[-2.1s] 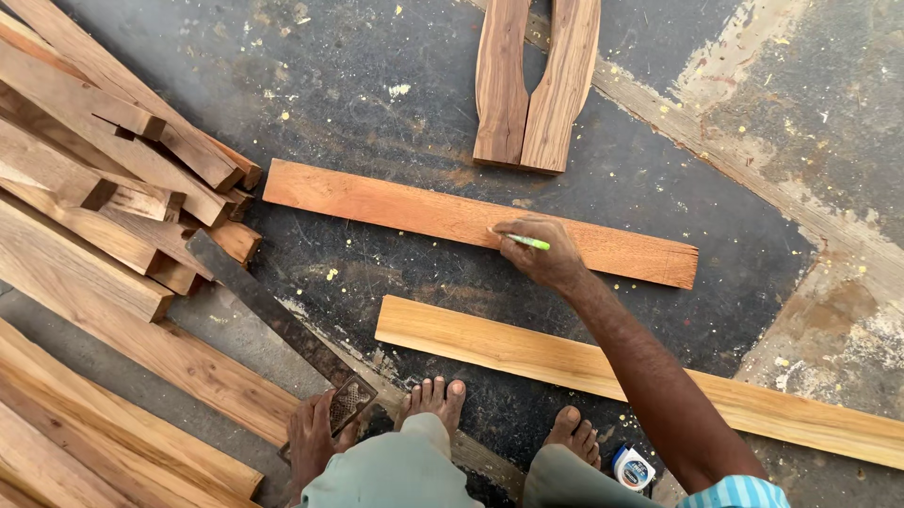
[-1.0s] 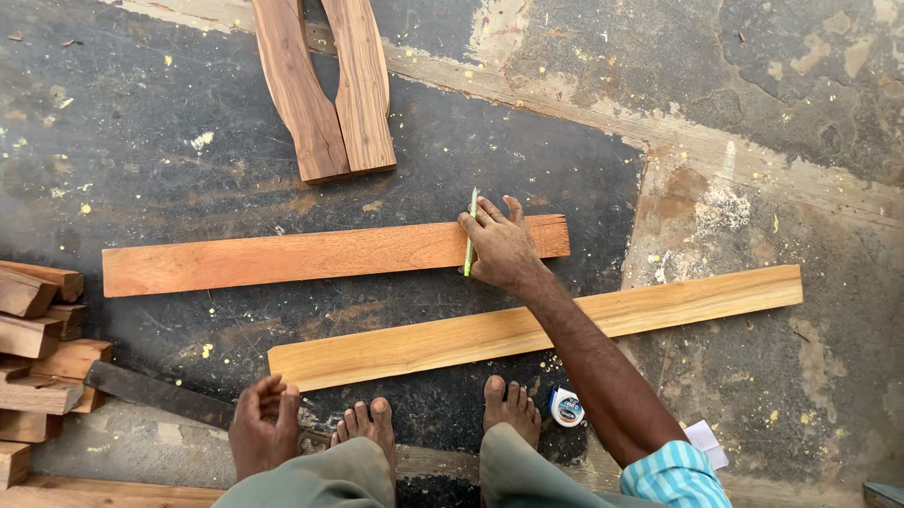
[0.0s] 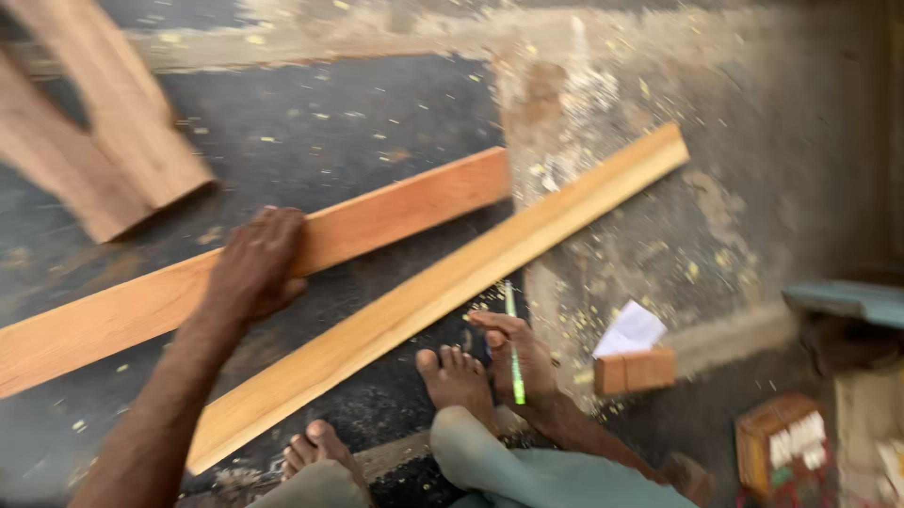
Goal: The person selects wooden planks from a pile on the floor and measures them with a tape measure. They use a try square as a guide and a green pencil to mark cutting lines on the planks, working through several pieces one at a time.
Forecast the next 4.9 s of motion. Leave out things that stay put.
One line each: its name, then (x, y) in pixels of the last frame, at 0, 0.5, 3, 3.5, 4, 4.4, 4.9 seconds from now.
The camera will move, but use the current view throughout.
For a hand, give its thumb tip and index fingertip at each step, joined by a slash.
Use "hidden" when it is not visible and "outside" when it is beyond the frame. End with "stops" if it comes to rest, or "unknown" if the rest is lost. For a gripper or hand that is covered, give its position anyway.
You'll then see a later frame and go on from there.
reddish-orange wooden plank: (233, 278) (301, 242) stops
green pencil: (514, 350) (480, 373) (405, 381) (410, 381) (433, 362) (539, 197) (514, 138)
blue and white tape measure: (482, 350) (466, 363) (396, 388) (401, 386) (413, 363) (520, 208) (487, 163)
left hand: (298, 286)/(297, 218) (269, 326)/(262, 294) unknown
right hand: (487, 333)/(485, 315) (453, 380)/(466, 347) (387, 396)/(391, 383) (392, 393)/(395, 383) (411, 365)/(418, 351) (508, 208)/(516, 194) (481, 151)/(493, 144)

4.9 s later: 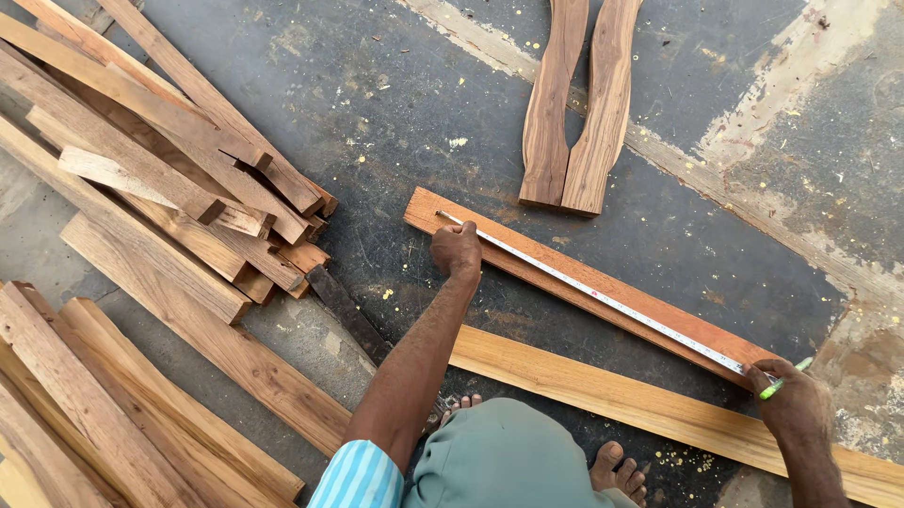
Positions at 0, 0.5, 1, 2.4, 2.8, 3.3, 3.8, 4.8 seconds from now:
green pencil: (784, 380) (787, 378) (800, 411) (829, 415) (821, 433) (814, 430) (816, 430) (637, 482)
blue and white tape measure: (760, 377) (759, 376) (790, 409) (805, 400) (816, 429) (810, 425) (796, 420) hidden
left hand: (472, 220)/(469, 232) (473, 221)/(473, 233) (443, 232)/(436, 236) (426, 213)/(426, 224) (401, 223)/(407, 228) (399, 226)/(403, 229) (396, 229)/(396, 237) (533, 298)/(567, 252)
right hand: (742, 364)/(755, 367) (738, 362)/(756, 367) (760, 395)/(778, 400) (779, 386)/(801, 404) (774, 405)/(799, 421) (772, 403)/(795, 417) (773, 405)/(800, 420) (603, 474)/(604, 474)

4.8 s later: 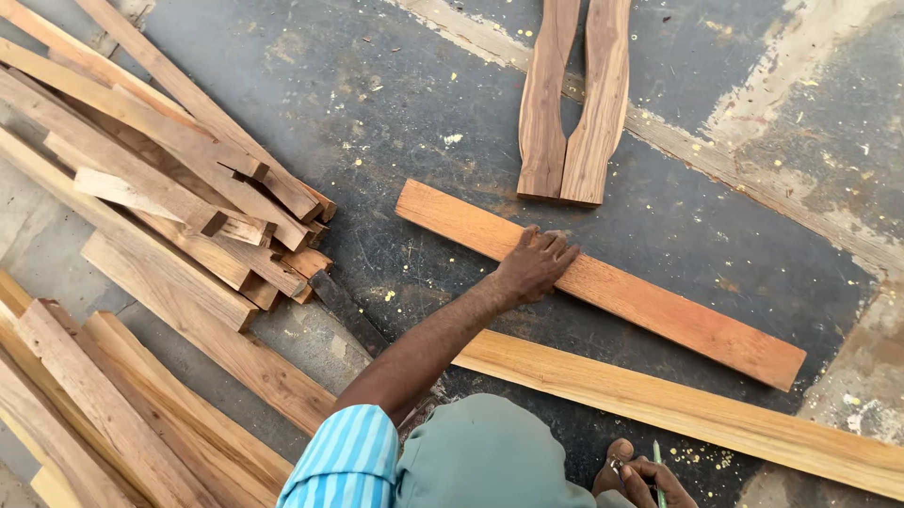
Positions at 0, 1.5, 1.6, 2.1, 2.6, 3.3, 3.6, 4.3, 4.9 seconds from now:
reddish-orange wooden plank: (596, 282) (359, 219) stops
long yellow wooden plank: (685, 411) (695, 384) (732, 379) (651, 353) (613, 403) (589, 395) (636, 340) (610, 329) (599, 381)
green pencil: (660, 474) outside (692, 498) (753, 420) (800, 502) (691, 479) (762, 374) (670, 413) (716, 485)
left hand: (544, 290)/(576, 242) (436, 303)/(465, 268) (445, 278)/(477, 245) (412, 287)/(422, 235) (382, 346)/(378, 289) (409, 334)/(427, 290) (417, 234)/(407, 204) (463, 346)/(472, 326) (395, 298)/(402, 325)
right hand: (624, 466)/(626, 467) (687, 489)/(692, 493) (661, 472)/(671, 469) (698, 412)/(774, 376) outside/(796, 454) (677, 464)/(686, 436) (738, 362)/(745, 343) (643, 400)/(678, 374) (697, 465)/(716, 462)

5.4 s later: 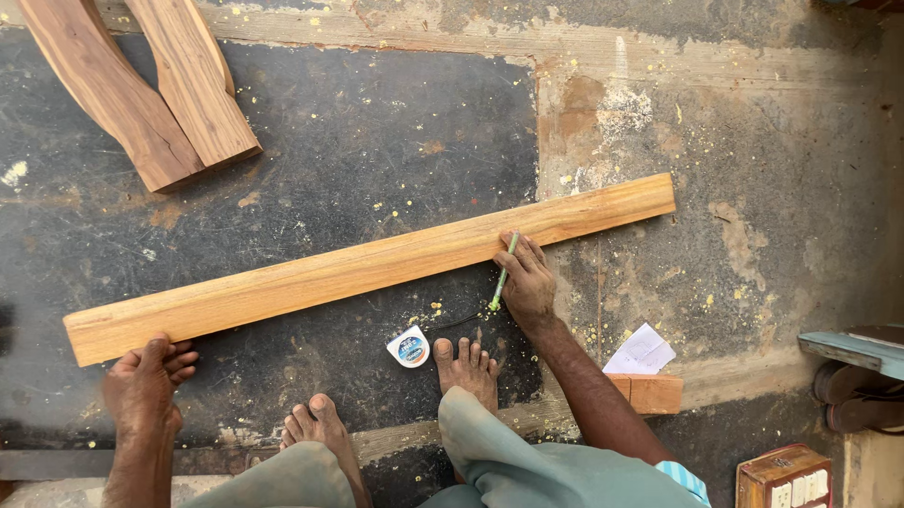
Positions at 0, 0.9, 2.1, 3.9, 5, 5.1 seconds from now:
long yellow wooden plank: (374, 265) (408, 178) (401, 215) (364, 290) (224, 214) (233, 213)
green pencil: (504, 271) (442, 173) (487, 213) (416, 295) (491, 220) (494, 213)
left hand: (161, 337)/(166, 345) (187, 280)/(138, 242) (218, 345)/(188, 324) unknown
right hand: (502, 259)/(499, 256) (427, 202)/(423, 148) (459, 220)/(461, 184) (403, 312)/(401, 269) (467, 223)/(476, 185) (468, 214)/(479, 178)

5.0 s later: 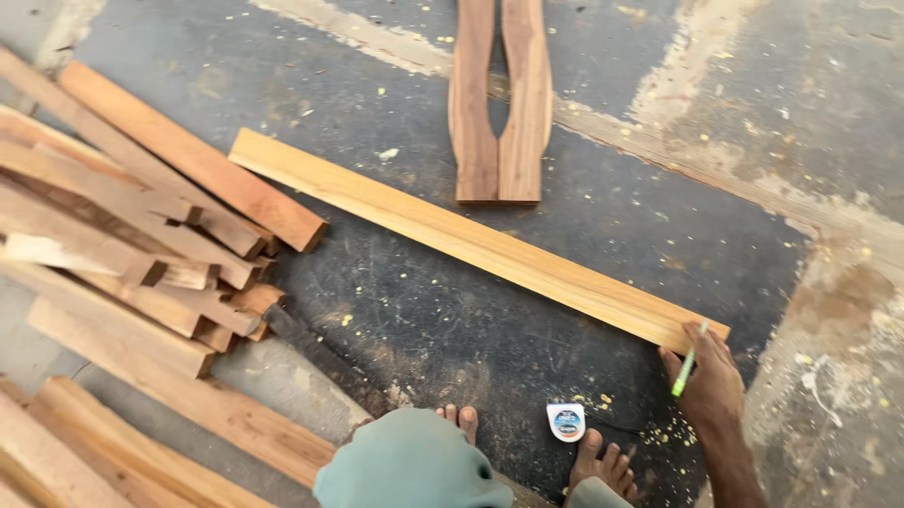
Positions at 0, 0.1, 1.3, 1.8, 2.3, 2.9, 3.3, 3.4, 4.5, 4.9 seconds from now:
long yellow wooden plank: (477, 243) (481, 246) (554, 270) stops
green pencil: (689, 360) (697, 355) (639, 454) (628, 446) (717, 441) (705, 389) (705, 387) (705, 389) (712, 373) (700, 431)
dark metal try square: (336, 368) (336, 368) (668, 368) (646, 376) (652, 385) (661, 386) (661, 387) (662, 387) (668, 385) (671, 386)
left hand: (349, 451)/(334, 460) (363, 463)/(351, 471) (627, 351)/(660, 291) (585, 368)/(643, 312) (589, 374)/(647, 321) (590, 372)/(653, 321) (587, 372)/(652, 322) (586, 372)/(654, 322) stops
right hand: (662, 350)/(689, 321) (667, 342)/(695, 316) (616, 426)/(646, 422) (608, 416)/(648, 410) (711, 416)/(705, 395) (689, 368)/(691, 357) (690, 369)/(691, 357) (690, 370)/(690, 357) (691, 373)/(683, 374) (684, 406)/(681, 395)

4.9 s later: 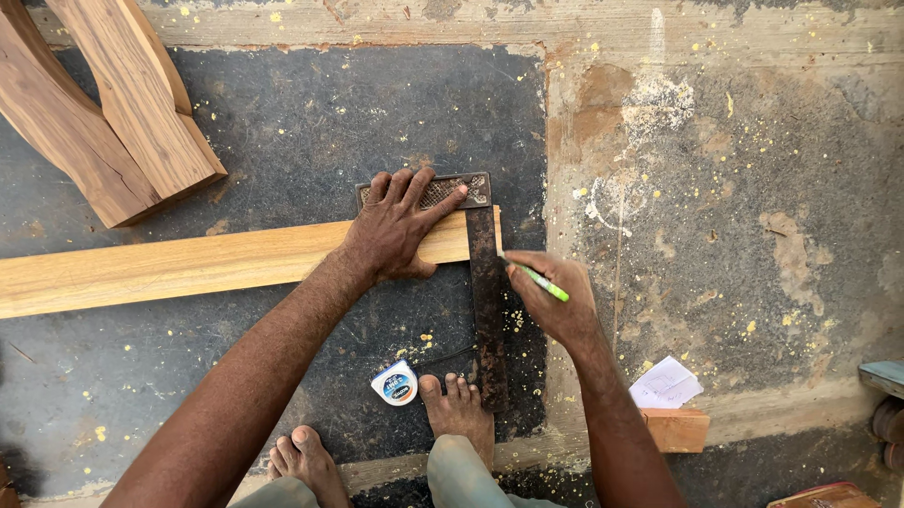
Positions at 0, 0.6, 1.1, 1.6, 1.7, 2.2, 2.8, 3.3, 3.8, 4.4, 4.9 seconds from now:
long yellow wooden plank: (233, 260) (233, 260) (167, 309) outside (150, 190) (328, 262) (246, 257) stops
green pencil: (538, 279) (462, 307) (509, 268) (540, 242) (586, 179) (467, 182) (432, 263) (408, 255) (407, 228) (400, 206) (520, 162)
blue and white tape measure: (395, 384) (395, 384) (395, 384) (395, 384) (395, 384) (395, 384) (370, 361) (343, 352) (354, 337) (336, 317) (441, 287)
dark metal try square: (483, 268) (344, 331) (306, 326) stops
left hand: (428, 280)/(463, 193) (276, 349)/(242, 336) (132, 216)/(169, 230) (224, 61)/outside (337, 167)/(286, 71) (343, 251)/(342, 195) (388, 322)/(400, 319) (391, 317)/(393, 285) (367, 298)/(382, 274) (346, 294)/(357, 264) (56, 270)/(67, 272)
right hand: (516, 265)/(513, 253) (435, 300)/(439, 272) (481, 292)/(498, 271) (481, 265)/(524, 217) (512, 237)/(566, 160) (453, 259)/(458, 195) (430, 332)/(419, 283) (397, 324)/(392, 252) (407, 294)/(400, 236) (397, 264)/(394, 213) (507, 203)/(509, 189)

